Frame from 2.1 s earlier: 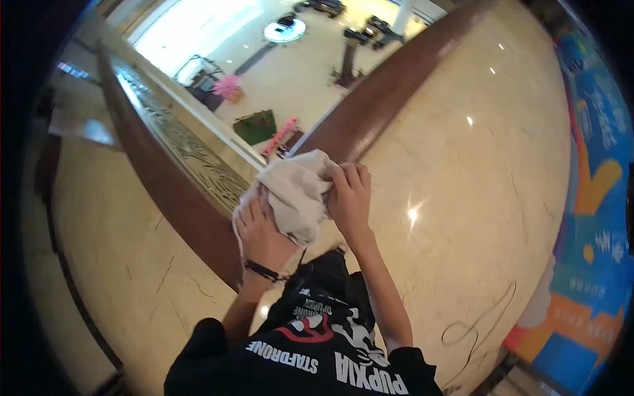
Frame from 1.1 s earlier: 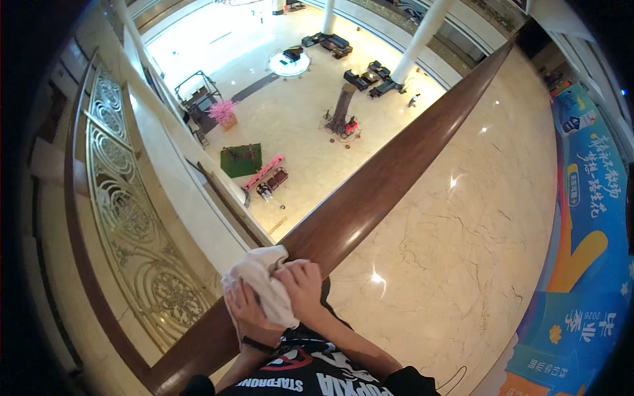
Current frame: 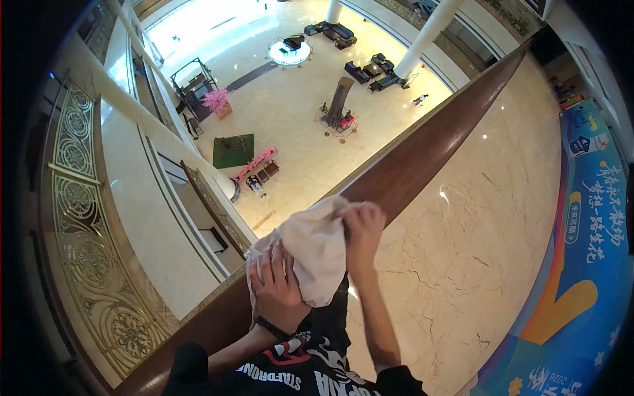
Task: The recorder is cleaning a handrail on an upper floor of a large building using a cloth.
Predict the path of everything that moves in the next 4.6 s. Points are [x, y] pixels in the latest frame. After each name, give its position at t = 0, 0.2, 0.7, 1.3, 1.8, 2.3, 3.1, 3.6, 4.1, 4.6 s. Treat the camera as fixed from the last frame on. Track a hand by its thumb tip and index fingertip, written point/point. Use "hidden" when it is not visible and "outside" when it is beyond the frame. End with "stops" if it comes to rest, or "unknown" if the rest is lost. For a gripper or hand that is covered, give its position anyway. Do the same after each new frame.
white cloth: [307, 247] [355, 205] [422, 143] [474, 94] [494, 79] [501, 70] [505, 64] [500, 64] [503, 63] [504, 60]
left hand: [315, 288]/[287, 251] [363, 246]/[333, 203] [437, 170]/[419, 136] [480, 111]/[468, 88] [498, 89]/[490, 72] [505, 81]/[497, 64] [509, 72]/[502, 60] [505, 73]/[499, 60] [508, 71]/[502, 59] [508, 69]/[502, 56]
right hand: [342, 223]/[342, 213] [384, 183]/[387, 174] [431, 139]/[433, 133] [479, 90]/[479, 84] [499, 75]/[499, 73] [503, 68]/[504, 66] [506, 62]/[505, 61] [503, 63]/[503, 61] [504, 60]/[504, 59] [507, 59]/[507, 58]

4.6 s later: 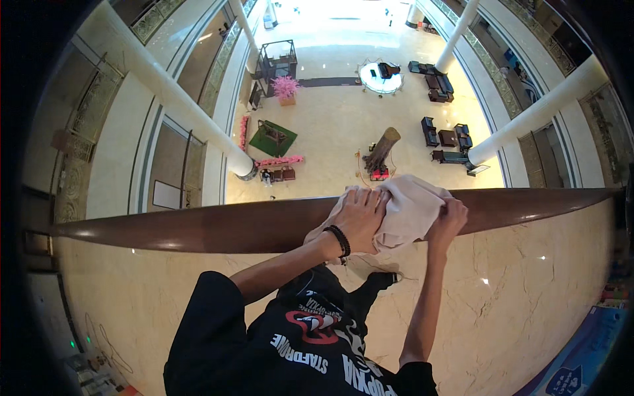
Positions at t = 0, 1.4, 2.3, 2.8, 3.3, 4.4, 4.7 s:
white cloth: [398, 210] [512, 183] [507, 193] [520, 190] [531, 193] [551, 192] [561, 188]
left hand: [377, 247]/[382, 194] [507, 212]/[508, 174] [496, 222]/[501, 181] [506, 212]/[512, 177] [519, 213]/[525, 182] [544, 208]/[548, 183] [553, 207]/[557, 178]
right hand: [439, 206]/[443, 203] [525, 175]/[526, 171] [522, 189]/[525, 186] [530, 182]/[534, 181] [536, 187]/[541, 187] [557, 188]/[561, 185] [572, 186]/[574, 183]

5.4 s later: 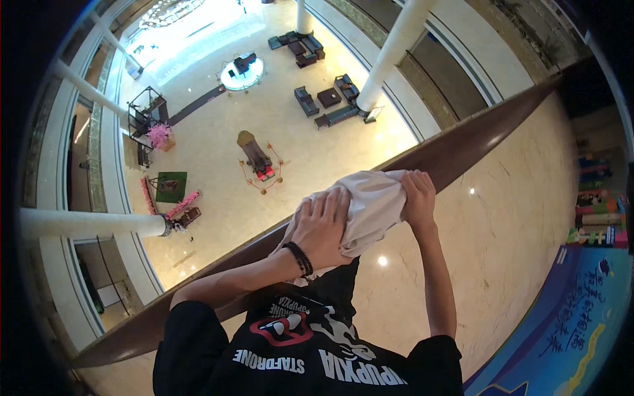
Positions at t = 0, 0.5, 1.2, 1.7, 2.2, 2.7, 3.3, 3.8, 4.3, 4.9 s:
white cloth: [361, 208] [428, 173] [481, 126] [513, 100] [529, 103] [539, 98] [556, 71] [561, 34] hidden hidden
left hand: [352, 253]/[344, 194] [424, 208]/[417, 156] [487, 150]/[473, 111] [524, 122]/[512, 91] [536, 120]/[526, 94] [548, 117]/[534, 89] [567, 95]/[555, 61] [573, 50]/[552, 17] unknown
right hand: [394, 189]/[399, 184] [443, 166]/[451, 157] [488, 122]/[493, 123] [517, 101]/[516, 95] [531, 105]/[532, 102] [542, 98]/[543, 97] [562, 74]/[563, 72] [561, 32]/[564, 32] unknown

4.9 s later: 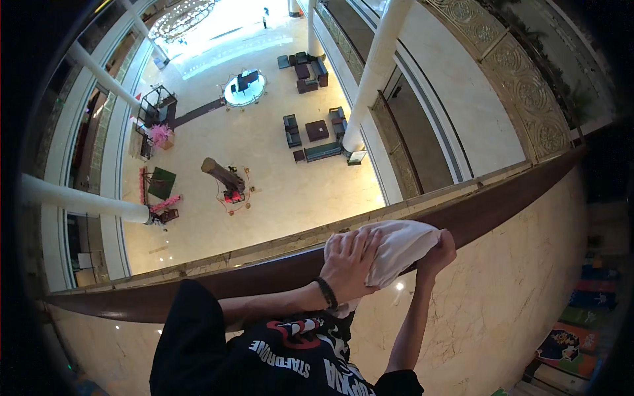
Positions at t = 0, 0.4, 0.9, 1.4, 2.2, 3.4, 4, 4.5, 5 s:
white cloth: [390, 248] [406, 253] [427, 288] [500, 316] [555, 342] [620, 240] [623, 215] [624, 204] [625, 194]
left hand: [378, 286]/[375, 234] [390, 294]/[394, 236] [406, 325]/[416, 275] [470, 364]/[499, 310] [526, 388]/[562, 347] [617, 270]/[624, 236] [623, 238]/[627, 207] [624, 222]/[626, 198] [628, 210]/[625, 189]
right hand: [428, 233]/[434, 244] [447, 230]/[453, 236] [467, 266]/[474, 263] [538, 284]/[543, 277] [581, 304]/[585, 303] [621, 233]/[620, 230] [624, 207]/[624, 209] [624, 202]/[626, 201] [625, 188]/[626, 187]

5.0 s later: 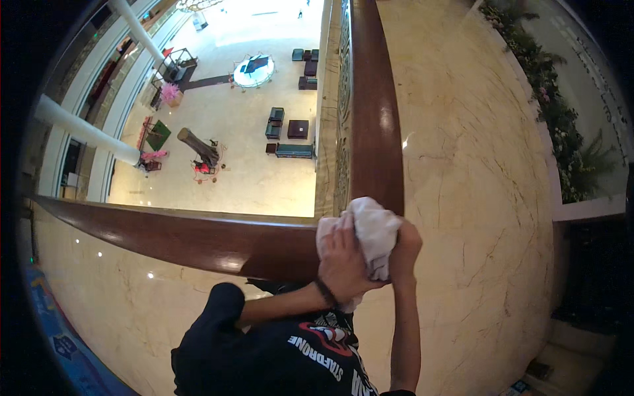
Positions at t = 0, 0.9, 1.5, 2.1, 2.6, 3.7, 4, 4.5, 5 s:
white cloth: [368, 236] [334, 209] [345, 124] [347, 59] [345, 15] outside outside outside outside
left hand: [386, 282]/[360, 223] [361, 227]/[319, 203] [373, 153]/[317, 127] [375, 79]/[329, 63] [364, 28]/[329, 13] outside outside outside outside
right hand: [385, 226]/[389, 223] [341, 180]/[337, 166] [346, 92]/[344, 79] [349, 37]/[354, 34] [346, 5]/[348, 3] outside outside outside outside

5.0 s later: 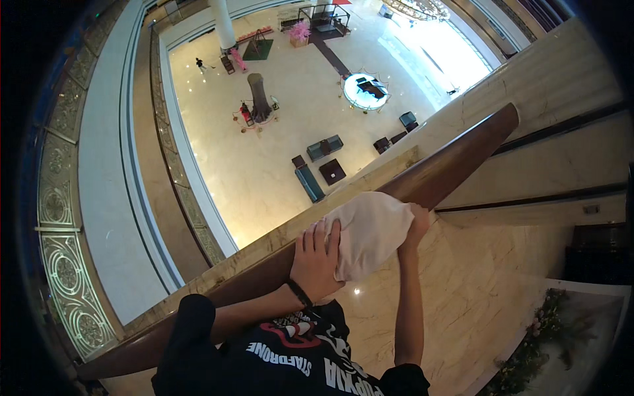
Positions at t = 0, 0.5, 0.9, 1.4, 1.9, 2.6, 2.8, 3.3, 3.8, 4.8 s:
white cloth: [364, 233] [438, 174] [477, 137] [498, 122] [499, 123] [538, 222] [546, 244] [537, 264] [536, 250] [549, 203]
left hand: [344, 274]/[335, 221] [426, 213]/[420, 160] [471, 165]/[468, 125] [495, 145]/[489, 112] [498, 142]/[492, 111] [525, 242]/[528, 232] [530, 257]/[533, 250] [525, 277]/[528, 273] [522, 257]/[524, 250] [541, 207]/[541, 201]
right hand: [393, 210]/[397, 210] [455, 161]/[458, 161] [487, 127]/[488, 125] [501, 114]/[502, 114] [503, 118]/[502, 118] [551, 221]/[556, 222] [559, 244]/[563, 246] [541, 260]/[542, 260] [545, 252]/[545, 253] [556, 208]/[556, 207]

